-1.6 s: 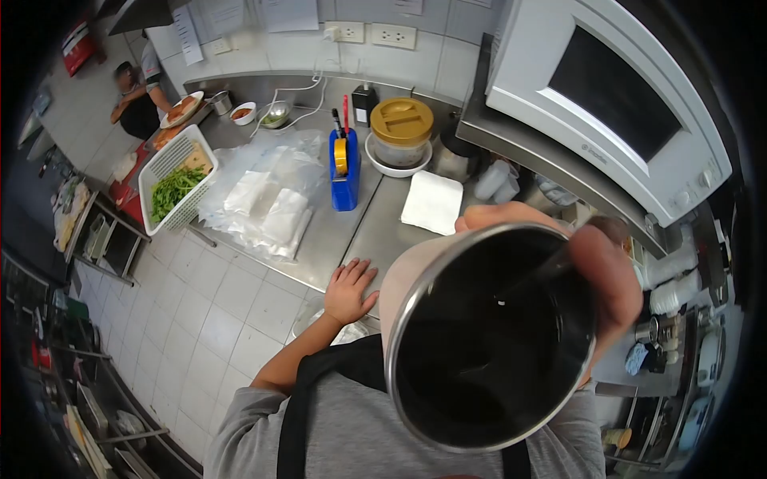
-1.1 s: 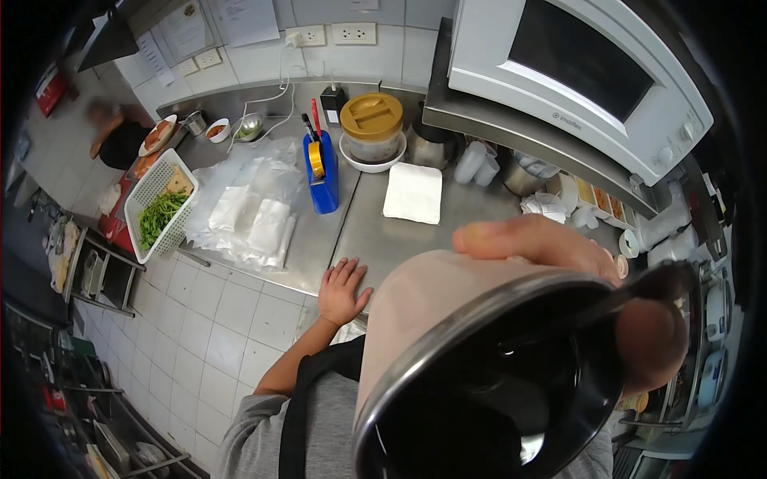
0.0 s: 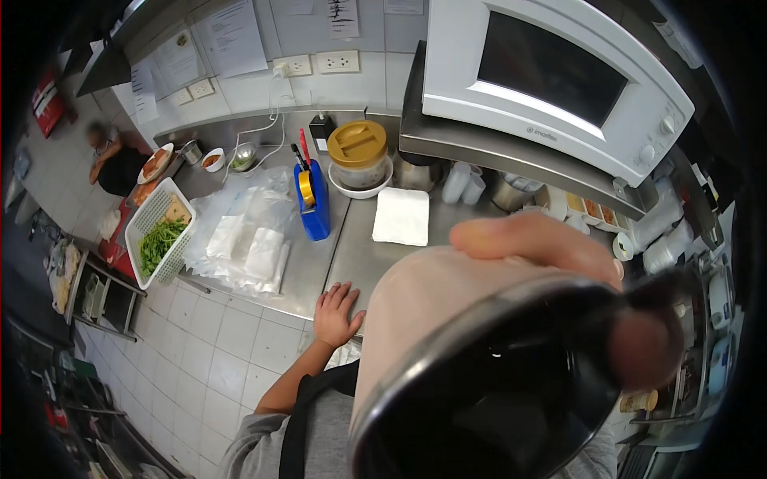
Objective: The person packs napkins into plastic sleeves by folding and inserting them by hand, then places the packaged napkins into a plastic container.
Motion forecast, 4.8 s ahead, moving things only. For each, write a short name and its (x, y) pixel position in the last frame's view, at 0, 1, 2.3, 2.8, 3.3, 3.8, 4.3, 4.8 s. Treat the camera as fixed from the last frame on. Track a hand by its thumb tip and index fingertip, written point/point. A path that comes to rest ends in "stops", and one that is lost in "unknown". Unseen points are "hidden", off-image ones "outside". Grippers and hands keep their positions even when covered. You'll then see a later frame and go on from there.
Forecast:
pink steel-lined mug: (479, 377) (594, 268) (587, 241) stops
clear plastic sleeve with napkins: (264, 251) (264, 251) (259, 237) (354, 246) (391, 281) stops
left hand: (361, 313)/(355, 290) (354, 299)/(345, 279) (256, 211)/(249, 210) (316, 256)/(309, 253) (339, 280)/(328, 281) (340, 278)/(336, 280) (339, 333)/(339, 322) (348, 340)/(350, 314)
right hand: (612, 393)/(514, 243) (583, 269)/(610, 260) (560, 272)/(561, 263) (379, 267)/(383, 242) (418, 256)/(422, 250) (424, 251)/(429, 250) (422, 322)/(418, 292) (385, 320)/(385, 315)

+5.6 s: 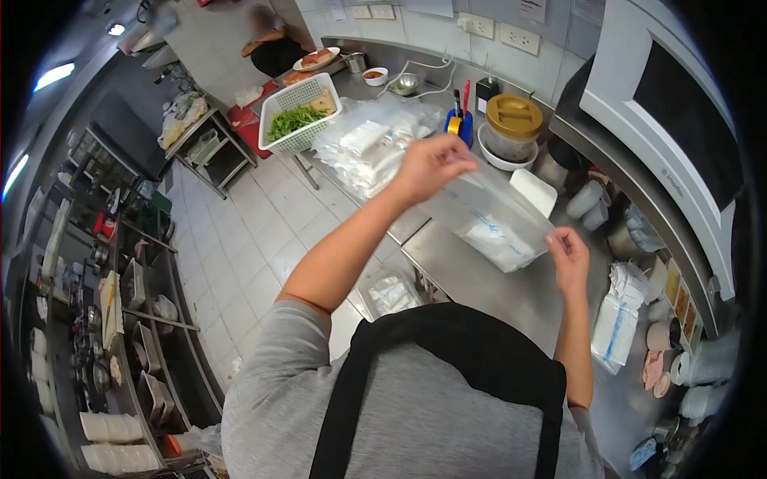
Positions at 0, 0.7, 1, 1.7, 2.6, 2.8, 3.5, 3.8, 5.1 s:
clear plastic sleeve with napkins: (491, 225) (484, 259) (484, 256) (484, 252) (519, 277) (522, 266) (522, 275) stops
left hand: (469, 167)/(462, 161) (419, 274)/(424, 269) (425, 269)/(432, 263) (440, 231)/(433, 227) (498, 300)/(499, 290) (492, 300)/(497, 290) (504, 285)/(510, 282) (504, 287)/(514, 282) (495, 283)/(506, 283)
right hand: (547, 239)/(547, 237) (515, 306)/(511, 290) (515, 294)/(515, 286) (523, 252)/(529, 258) (540, 283)/(544, 273) (509, 292)/(513, 277) (507, 327)/(503, 315) (519, 325)/(515, 311) (499, 333)/(505, 326)

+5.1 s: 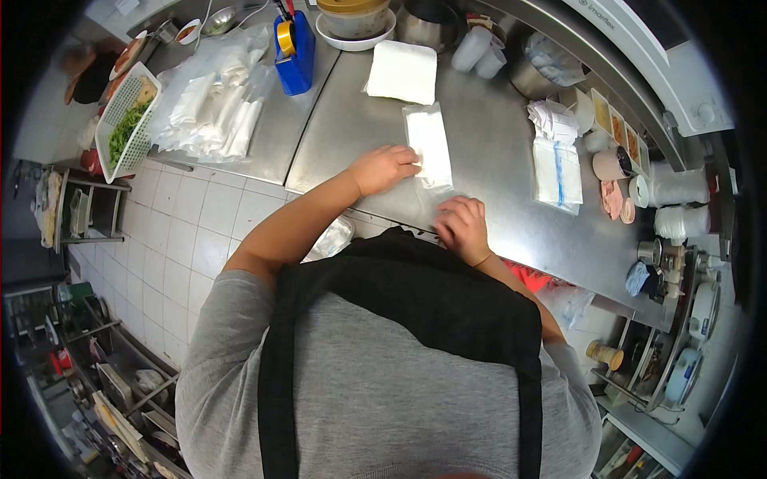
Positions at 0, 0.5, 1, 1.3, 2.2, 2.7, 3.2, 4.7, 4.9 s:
clear plastic sleeve with napkins: (430, 156) (430, 156) (429, 159) (428, 158) (425, 154) (425, 153) (426, 146) (353, 135) (315, 129)
left hand: (404, 174)/(418, 169) (405, 173)/(418, 169) (403, 174)/(418, 169) (403, 173)/(417, 169) (409, 200)/(427, 189) (409, 197)/(418, 187) (416, 181)/(411, 173) (344, 136)/(342, 129) (305, 135)/(303, 129)
right hand: (437, 225)/(440, 216) (428, 234)/(443, 230) (422, 239)/(435, 232) (420, 218)/(432, 216) (427, 225)/(427, 218) (450, 213)/(434, 192) (442, 179)/(449, 182) (365, 131)/(371, 127) (325, 120)/(331, 118)

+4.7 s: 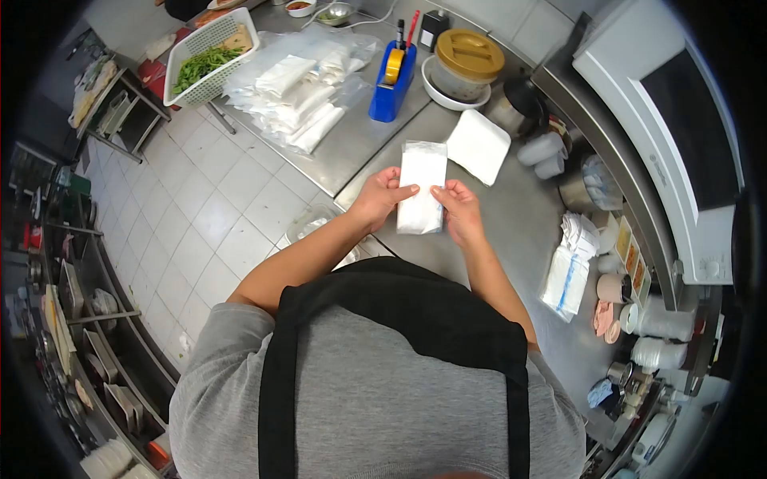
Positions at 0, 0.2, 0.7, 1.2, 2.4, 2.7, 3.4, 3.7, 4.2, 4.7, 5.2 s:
clear plastic sleeve with napkins: (422, 187) (400, 170) (353, 138) (352, 134) (329, 136) (335, 137) (327, 158) (330, 155) (333, 156) (340, 174) (300, 236)
left hand: (415, 185)/(414, 177) (382, 166)/(381, 160) (329, 125)/(324, 117) (323, 119)/(317, 111) (307, 143)/(299, 134) (322, 156)/(312, 145) (321, 184)/(307, 170) (332, 185)/(315, 171) (332, 190)/(319, 173) (321, 220)/(304, 194) (286, 271)/(267, 259)
right hand: (434, 188)/(439, 187) (404, 161)/(409, 162) (387, 75)/(390, 89) (382, 83)/(379, 90) (396, 133)/(402, 135) (374, 181)/(393, 169) (388, 159)/(404, 148) (357, 193)/(360, 172) (352, 189)/(351, 177) (366, 203)/(346, 190) (347, 220)/(345, 176)

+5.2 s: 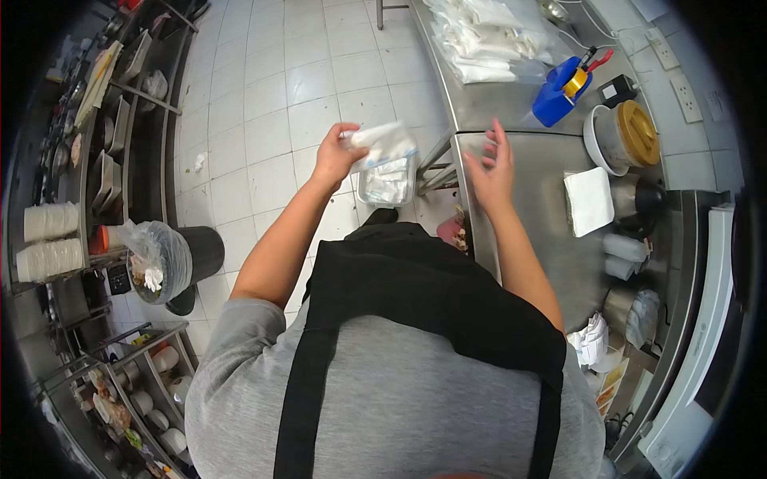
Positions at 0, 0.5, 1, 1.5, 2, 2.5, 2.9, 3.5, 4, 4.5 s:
clear plastic sleeve with napkins: (381, 145) (394, 159) stops
clear plastic sleeve with napkins: (485, 14) (485, 14) (485, 14) (499, 15) (504, 42) (491, 69) (488, 76) (563, 171) (520, 199) (519, 193)
left hand: (366, 155)/(358, 131) (356, 161)/(340, 140) (379, 77)/(375, 69) (493, 22)/(495, 17) (479, 67)/(505, 59) (473, 106)/(482, 106) (453, 56)/(464, 58) (532, 113)/(539, 113) (469, 157)/(477, 157) (490, 140)/(486, 135)
right hand: (465, 156)/(493, 123) (479, 185)/(493, 159) (479, 183)/(488, 164) (486, 183)/(497, 167) (490, 126)/(499, 125) (471, 145)/(510, 118) (477, 168)/(522, 148) (584, 222)/(588, 217) (521, 252)/(525, 245) (549, 223)/(549, 235)

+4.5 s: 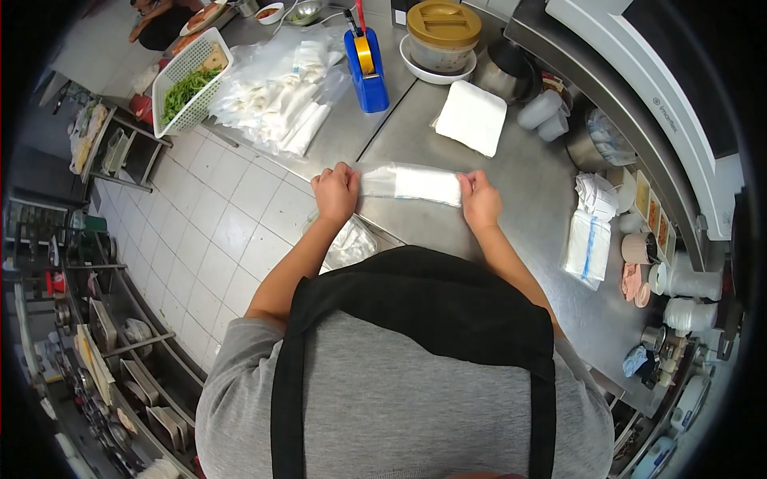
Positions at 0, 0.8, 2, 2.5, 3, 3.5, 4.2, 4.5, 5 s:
clear plastic sleeve with napkins: (415, 184) (417, 178) (423, 171) (421, 167) (421, 162) (420, 162) (397, 158) (361, 156) (297, 152)
left hand: (356, 175)/(350, 175) (404, 205)/(403, 201) (419, 225)/(427, 208) (416, 210)/(418, 200) (419, 192)/(410, 190) (416, 180)/(404, 183) (394, 164)/(368, 148) (360, 161)/(342, 144) (292, 159)/(280, 149)
right hand: (459, 176)/(469, 182) (429, 195)/(422, 174) (454, 204)/(448, 197) (451, 219)/(443, 194) (439, 181)/(444, 183) (435, 170)/(442, 176) (404, 156)/(407, 155) (384, 133)/(385, 139) (369, 60)/(369, 73)

